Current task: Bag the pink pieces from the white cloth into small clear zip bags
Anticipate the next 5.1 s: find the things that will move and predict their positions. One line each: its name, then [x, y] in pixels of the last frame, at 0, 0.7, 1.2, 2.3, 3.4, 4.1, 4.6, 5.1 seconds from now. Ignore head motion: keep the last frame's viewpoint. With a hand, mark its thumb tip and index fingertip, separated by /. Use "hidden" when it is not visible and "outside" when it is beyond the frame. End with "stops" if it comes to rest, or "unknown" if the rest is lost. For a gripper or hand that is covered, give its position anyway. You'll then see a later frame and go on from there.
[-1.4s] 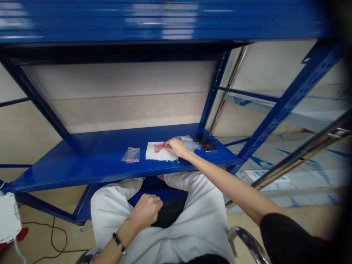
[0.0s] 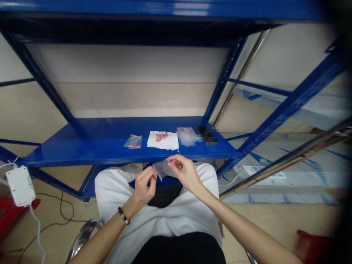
small clear zip bag: [163, 169] [163, 177] [163, 181] [161, 178] hidden [152, 175] [150, 172] [147, 171]
left hand: [153, 176]/[156, 182] [165, 180]/[162, 181] [162, 178]/[162, 182] [156, 178]/[162, 165] [159, 184]/[163, 180] [156, 174]/[157, 172] [159, 169]/[157, 170] [156, 167]/[155, 167]
right hand: [170, 163]/[167, 161] [162, 175]/[163, 177] [162, 173]/[167, 178] [158, 181]/[160, 173] [159, 185]/[155, 188] [164, 173]/[158, 172] [169, 139]/[169, 137] [168, 137]/[168, 138]

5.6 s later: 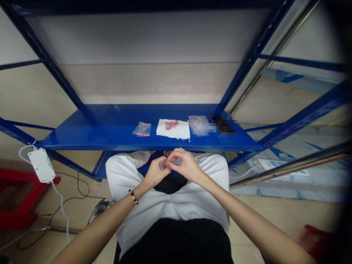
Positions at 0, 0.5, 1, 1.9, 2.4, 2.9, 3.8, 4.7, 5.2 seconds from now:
small clear zip bag: [163, 166] [166, 168] [160, 172] [152, 163] [153, 163] [163, 170] [161, 175] [159, 168] [158, 168]
small pink piece: hidden hidden hidden hidden [180, 121] [170, 163] hidden hidden hidden
left hand: [172, 168]/[171, 165] [173, 172]/[174, 169] [166, 161]/[168, 159] [157, 151]/[158, 149] [158, 152]/[161, 150] [173, 170]/[173, 168] [168, 160]/[173, 161] [165, 154]/[169, 156] [165, 155]/[169, 155]
right hand: [170, 161]/[169, 163] [170, 166]/[169, 169] [182, 142]/[177, 140] [179, 123]/[179, 123] [182, 122]/[180, 122] [172, 162]/[172, 163] [178, 155]/[173, 153] [178, 122]/[179, 122] [179, 125]/[178, 125]

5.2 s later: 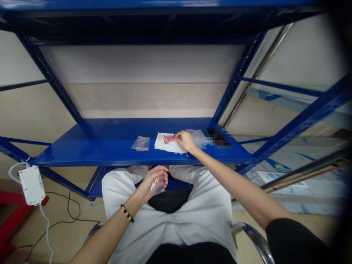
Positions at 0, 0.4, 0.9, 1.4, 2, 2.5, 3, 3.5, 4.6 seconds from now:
small clear zip bag: [157, 185] [156, 183] [163, 196] [163, 198] [163, 195] [159, 188] [157, 185] [157, 186] [162, 194]
small pink piece: hidden [176, 137] [168, 178] [166, 181] hidden hidden hidden hidden hidden
small pink piece: hidden hidden hidden hidden hidden hidden hidden [174, 138] [168, 183]
left hand: [164, 170]/[167, 171] [161, 169]/[165, 169] [174, 185]/[174, 184] [177, 190]/[174, 191] [173, 182]/[174, 184] [166, 174]/[169, 173] [164, 171]/[167, 170] [164, 173]/[167, 171] [177, 189]/[177, 188]
right hand: [176, 138]/[175, 139] [178, 136]/[177, 136] [168, 178]/[169, 179] [167, 179]/[166, 181] [173, 173]/[168, 171] [184, 145]/[180, 142] [176, 138]/[174, 139] [176, 139]/[175, 139] [169, 182]/[169, 183]

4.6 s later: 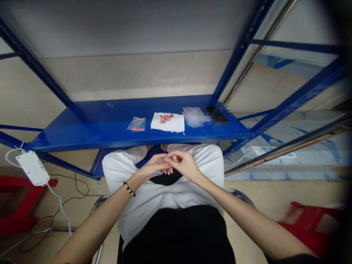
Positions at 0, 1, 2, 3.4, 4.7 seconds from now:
small clear zip bag: [160, 169] [156, 164] [158, 166] [161, 170] [167, 159]
small pink piece: hidden [171, 116] [172, 149] [165, 156] hidden
left hand: [174, 164]/[175, 163] [165, 150]/[167, 151] [172, 160]/[173, 159] [171, 162]/[173, 159] [170, 154]/[174, 156]
right hand: [166, 159]/[166, 160] [173, 116]/[172, 117] [173, 148]/[173, 148] [168, 157]/[164, 158] [174, 147]/[174, 153]

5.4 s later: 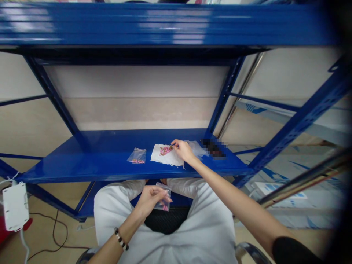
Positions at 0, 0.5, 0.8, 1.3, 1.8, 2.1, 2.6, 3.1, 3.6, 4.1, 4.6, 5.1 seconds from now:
small clear zip bag: [162, 198] [162, 196] [162, 198] [164, 202] [163, 202] [163, 202] [161, 201] [165, 206] [165, 207] [166, 207] [168, 188] [166, 188]
small pink piece: hidden hidden hidden hidden hidden [178, 146] [171, 174] [169, 193] [170, 194] hidden hidden hidden
left hand: [168, 189]/[170, 197] [167, 190]/[167, 195] [168, 191]/[167, 196] [170, 196]/[168, 201] [171, 196]/[168, 201] [170, 196]/[167, 200] [168, 196]/[167, 200] [173, 200]/[174, 204] [168, 194]/[175, 202] [168, 194]/[175, 201] [175, 207]/[176, 200] [172, 200]/[174, 199]
right hand: [175, 147]/[171, 145] [172, 147]/[171, 146] [172, 147]/[173, 147] [178, 148]/[176, 144] [178, 144]/[177, 143] [179, 142]/[179, 142] [172, 174]/[171, 171] [170, 193]/[171, 193] [171, 195]/[168, 197] [171, 211]/[170, 213] [174, 192]/[174, 194] [175, 190]/[173, 184]

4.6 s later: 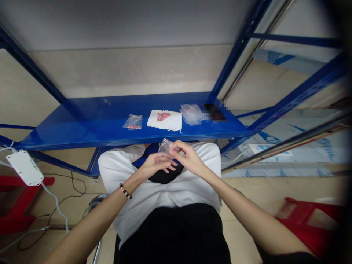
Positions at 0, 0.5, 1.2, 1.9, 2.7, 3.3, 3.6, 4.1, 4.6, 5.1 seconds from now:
small clear zip bag: [166, 149] [164, 149] [165, 153] [166, 156] [165, 157] [165, 159] [166, 161] [165, 158] [164, 153] [164, 158]
left hand: [172, 164]/[173, 159] [169, 158]/[171, 158] [173, 165]/[170, 161] [174, 165]/[172, 163] [160, 148]/[163, 156] [164, 152]/[164, 155] [166, 154]/[166, 157] [161, 149]/[162, 153] stops
right hand: [171, 151]/[171, 153] [172, 149]/[170, 145] [175, 146]/[177, 139] [170, 149]/[169, 148] [171, 149]/[172, 153] [168, 152]/[169, 155] [166, 154]/[166, 157] [169, 149]/[168, 152] [167, 150]/[168, 156] [167, 150]/[167, 156]

